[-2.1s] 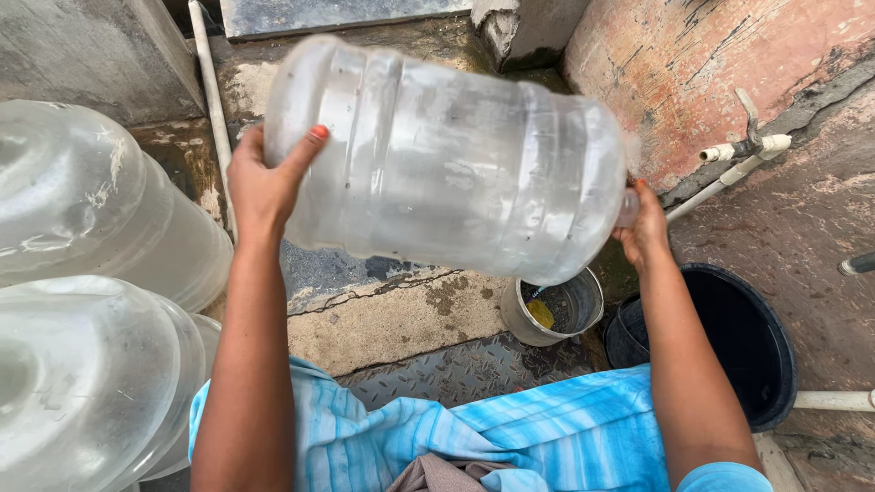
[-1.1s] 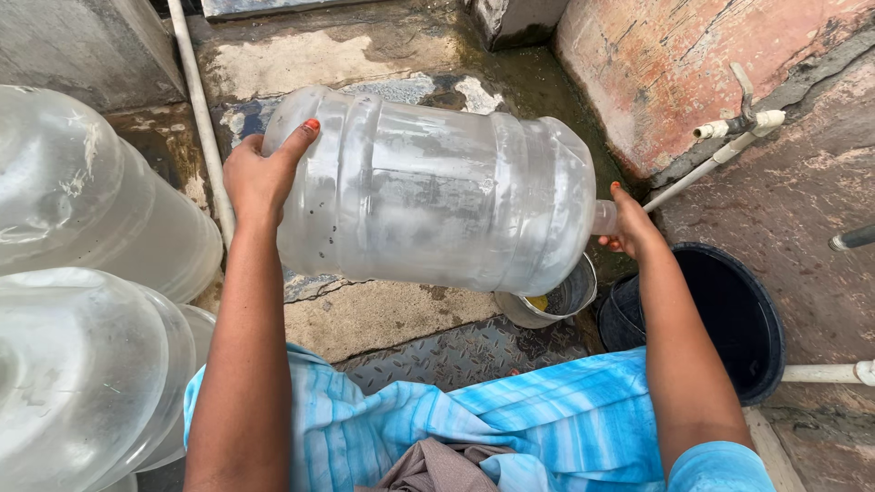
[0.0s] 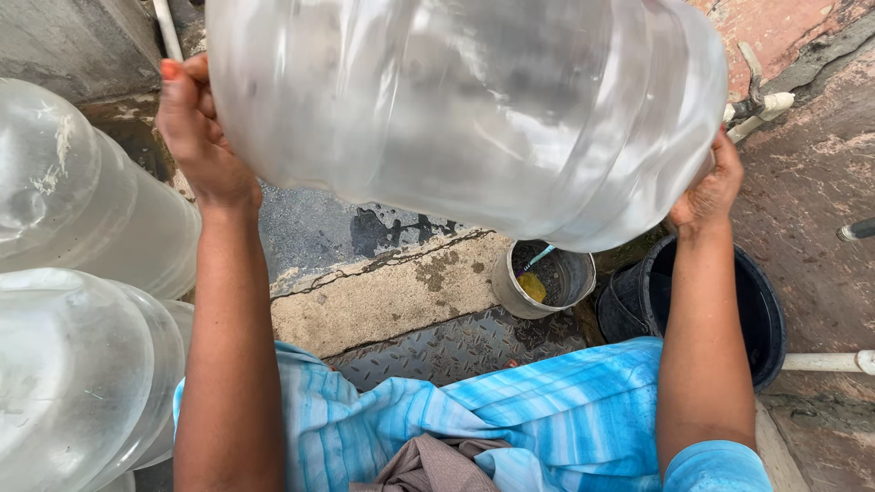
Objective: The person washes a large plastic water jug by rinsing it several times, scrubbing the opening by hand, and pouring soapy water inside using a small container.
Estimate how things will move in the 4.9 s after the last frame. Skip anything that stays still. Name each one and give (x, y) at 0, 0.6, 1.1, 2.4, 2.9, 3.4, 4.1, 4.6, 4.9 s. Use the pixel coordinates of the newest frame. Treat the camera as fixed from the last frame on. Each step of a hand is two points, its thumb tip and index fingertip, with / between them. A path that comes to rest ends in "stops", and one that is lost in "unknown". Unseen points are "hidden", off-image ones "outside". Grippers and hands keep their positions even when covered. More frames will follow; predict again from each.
large clear plastic water jug: (465, 102) (436, 135) (441, 126) (433, 96) (438, 86) (431, 198) (438, 160) (435, 88) (407, 183)
left hand: (185, 81)/(231, 70) (291, 112)/(252, 99) (304, 119)/(249, 81) (297, 107)/(249, 88) (171, 76)/(210, 77) (317, 135)/(263, 157) (298, 122)/(246, 128) (192, 93)/(186, 39) (282, 119)/(229, 132)
right hand: (710, 128)/(676, 119) (649, 150)/(615, 165) (664, 149)/(636, 150) (658, 144)/(623, 152) (681, 137)/(653, 122) (622, 170)/(599, 192) (646, 152)/(626, 155) (686, 128)/(657, 121) (595, 178)/(575, 203)

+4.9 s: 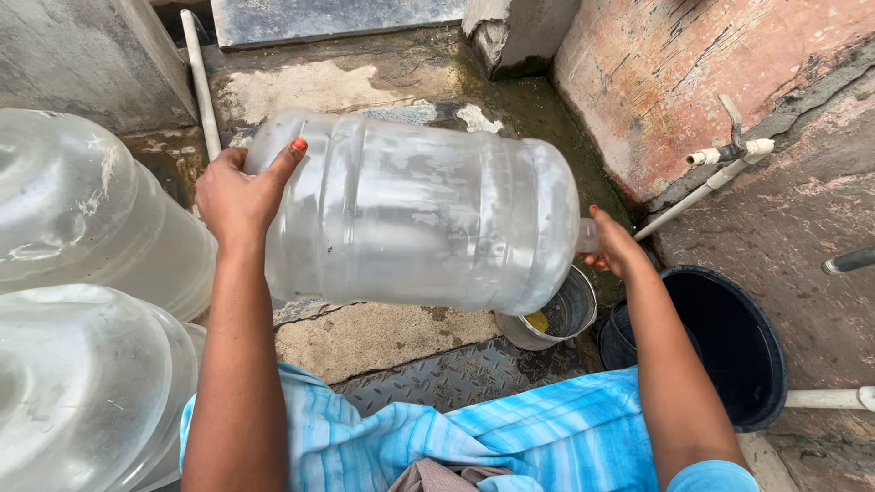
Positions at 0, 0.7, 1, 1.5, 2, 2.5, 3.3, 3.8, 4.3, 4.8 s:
large clear plastic water jug: (417, 212) (433, 152) (441, 160) (426, 201) (429, 118) (413, 159) (425, 156) (429, 180) (442, 130) (439, 151)
left hand: (306, 152)/(256, 162) (287, 138)/(262, 132) (282, 142)/(263, 132) (295, 145)/(274, 155) (158, 128)/(200, 95) (252, 129)/(234, 126) (282, 147)/(250, 127) (303, 146)/(265, 139) (223, 127)/(247, 118) (279, 139)/(257, 128)
right hand: (596, 211)/(577, 234) (654, 177)/(624, 184) (658, 181)/(635, 182) (597, 209)/(580, 227) (671, 163)/(643, 155) (623, 178)/(604, 182) (624, 185)/(605, 183) (620, 192)/(605, 194) (667, 170)/(631, 172) (647, 176)/(616, 187)

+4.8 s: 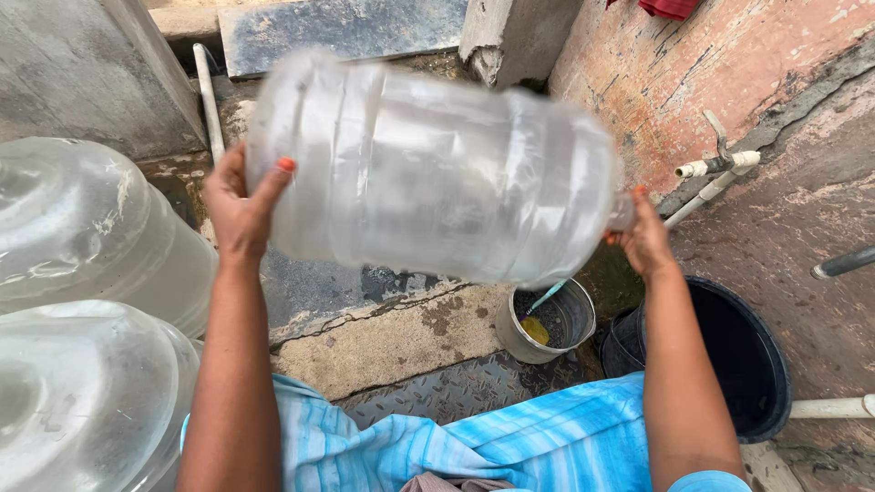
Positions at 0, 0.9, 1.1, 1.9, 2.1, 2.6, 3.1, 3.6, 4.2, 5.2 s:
large clear plastic water jug: (435, 171) (458, 139) (446, 174) (439, 149) (434, 181) (436, 143) (442, 181) (422, 173) (435, 173) (446, 225)
left hand: (283, 164)/(263, 155) (252, 163)/(256, 112) (312, 165)/(279, 145) (282, 165)/(255, 126) (320, 171)/(275, 148) (241, 174)/(249, 123) (305, 170)/(274, 165) (275, 159)/(259, 153) (315, 174)/(270, 156) (346, 195)/(304, 200)
right hand: (638, 189)/(610, 201) (699, 182)/(675, 171) (644, 193)/(626, 195) (658, 185)/(634, 175) (634, 199)/(612, 203) (655, 189)/(633, 179) (645, 203)/(630, 208) (644, 194)/(626, 193) (631, 197)/(616, 202) (619, 222)/(604, 236)

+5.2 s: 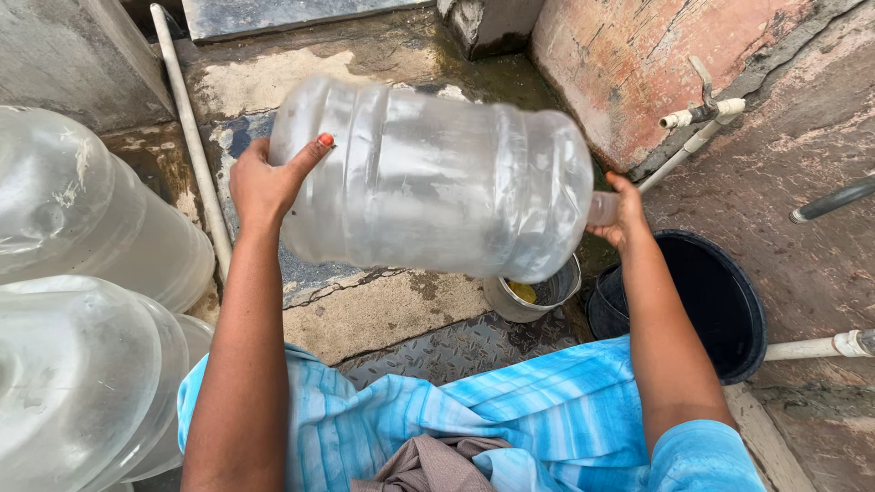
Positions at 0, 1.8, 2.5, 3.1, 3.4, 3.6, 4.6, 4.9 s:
large clear plastic water jug: (435, 180) (781, 120) (663, 142) (602, 150) (601, 126) (618, 132) (621, 108) (616, 97)
left hand: (327, 148)/(283, 154) (596, 246)/outside (589, 242)/(577, 217) (572, 231)/(559, 213) (587, 220)/(572, 196) (586, 230)/(571, 206) (576, 223)/(566, 206) (587, 211)/(583, 189)
right hand: (612, 176)/(595, 192) (615, 193)/(588, 175) (587, 225)/(569, 208) (580, 238)/(565, 230) (613, 202)/(599, 187) (607, 196)/(593, 182) (568, 228)/(553, 220) (582, 220)/(563, 216)

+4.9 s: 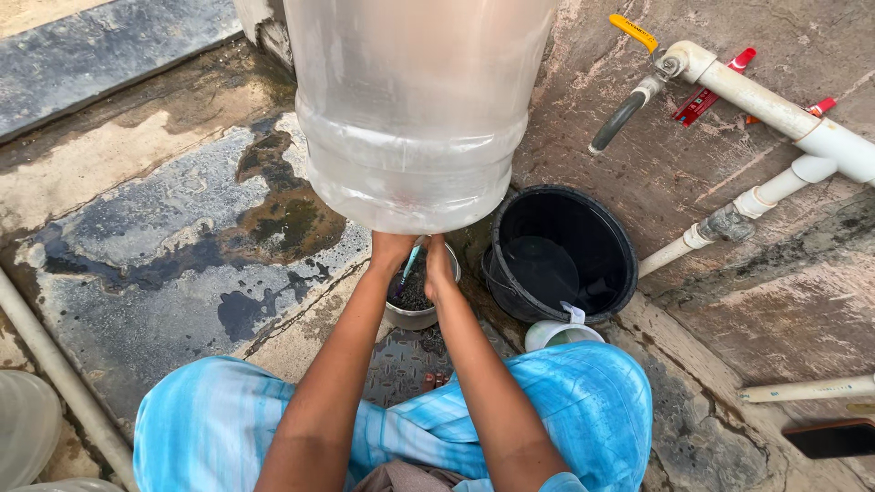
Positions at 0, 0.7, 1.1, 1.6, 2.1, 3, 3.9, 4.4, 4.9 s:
large clear plastic water jug: (414, 102) (433, 76) (438, 85) (370, 102) (266, 170) (256, 272) stops
white plastic mug: (563, 338) (563, 338) (563, 338) (563, 338) (563, 338) (552, 369) (601, 250) (544, 272) (497, 211)
left hand: (426, 219)/(416, 199) (426, 199)/(415, 181) (436, 197)/(424, 179) (446, 179)/(435, 169) (274, 136)/(326, 139) (196, 242)/(286, 208) outside (322, 424)/(303, 376) (252, 239)/(178, 187)
right hand: (435, 225)/(422, 225) (437, 185)/(424, 177) (444, 189)/(433, 182) (458, 209)/(426, 216) (420, 219)/(419, 204) (550, 412)/(558, 374) (592, 262)/(593, 256) (545, 290)/(545, 291) (509, 244)/(524, 233)

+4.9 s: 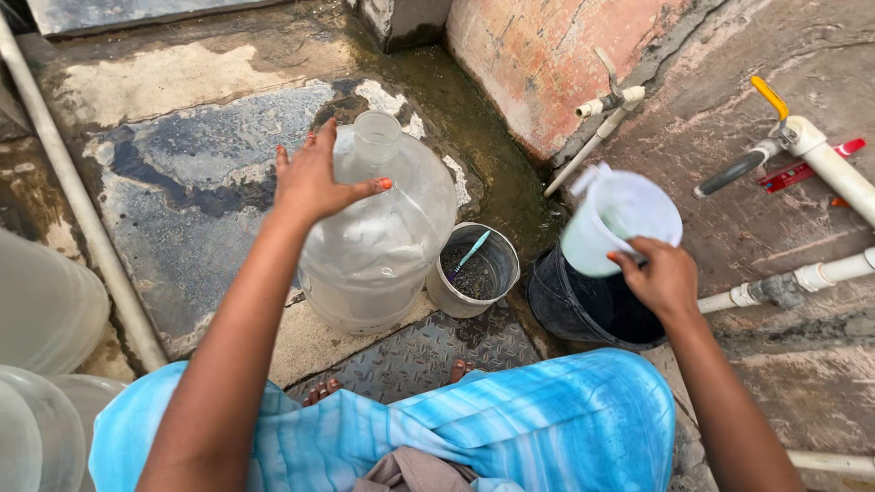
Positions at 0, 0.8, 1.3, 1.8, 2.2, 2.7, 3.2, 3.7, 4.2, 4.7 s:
large clear plastic water jug: (372, 230) (375, 235) (375, 235) (380, 236) (382, 235) (375, 231) (375, 234) (380, 228) (380, 219) (424, 161)
white plastic mug: (622, 223) (429, 55) (424, 46) (423, 48) (420, 42) (446, 47) (414, 40) (586, 229) (521, 248) (521, 248)
left hand: (391, 190)/(329, 123) (409, 199)/(361, 150) (409, 199)/(360, 146) (407, 204)/(360, 149) (380, 199)/(362, 161) (320, 166)/(290, 164) (359, 191)/(359, 152) (290, 191)/(295, 187) (309, 296)/(313, 296) (288, 266)/(311, 256)
right hand: (609, 256)/(623, 250) (460, 127)/(457, 129) (455, 118)/(457, 120) (460, 114)/(462, 118) (458, 108)/(461, 112) (481, 119)/(482, 113) (461, 107)/(459, 101) (612, 239)/(610, 245) (400, 185)/(425, 104) (522, 34)/outside

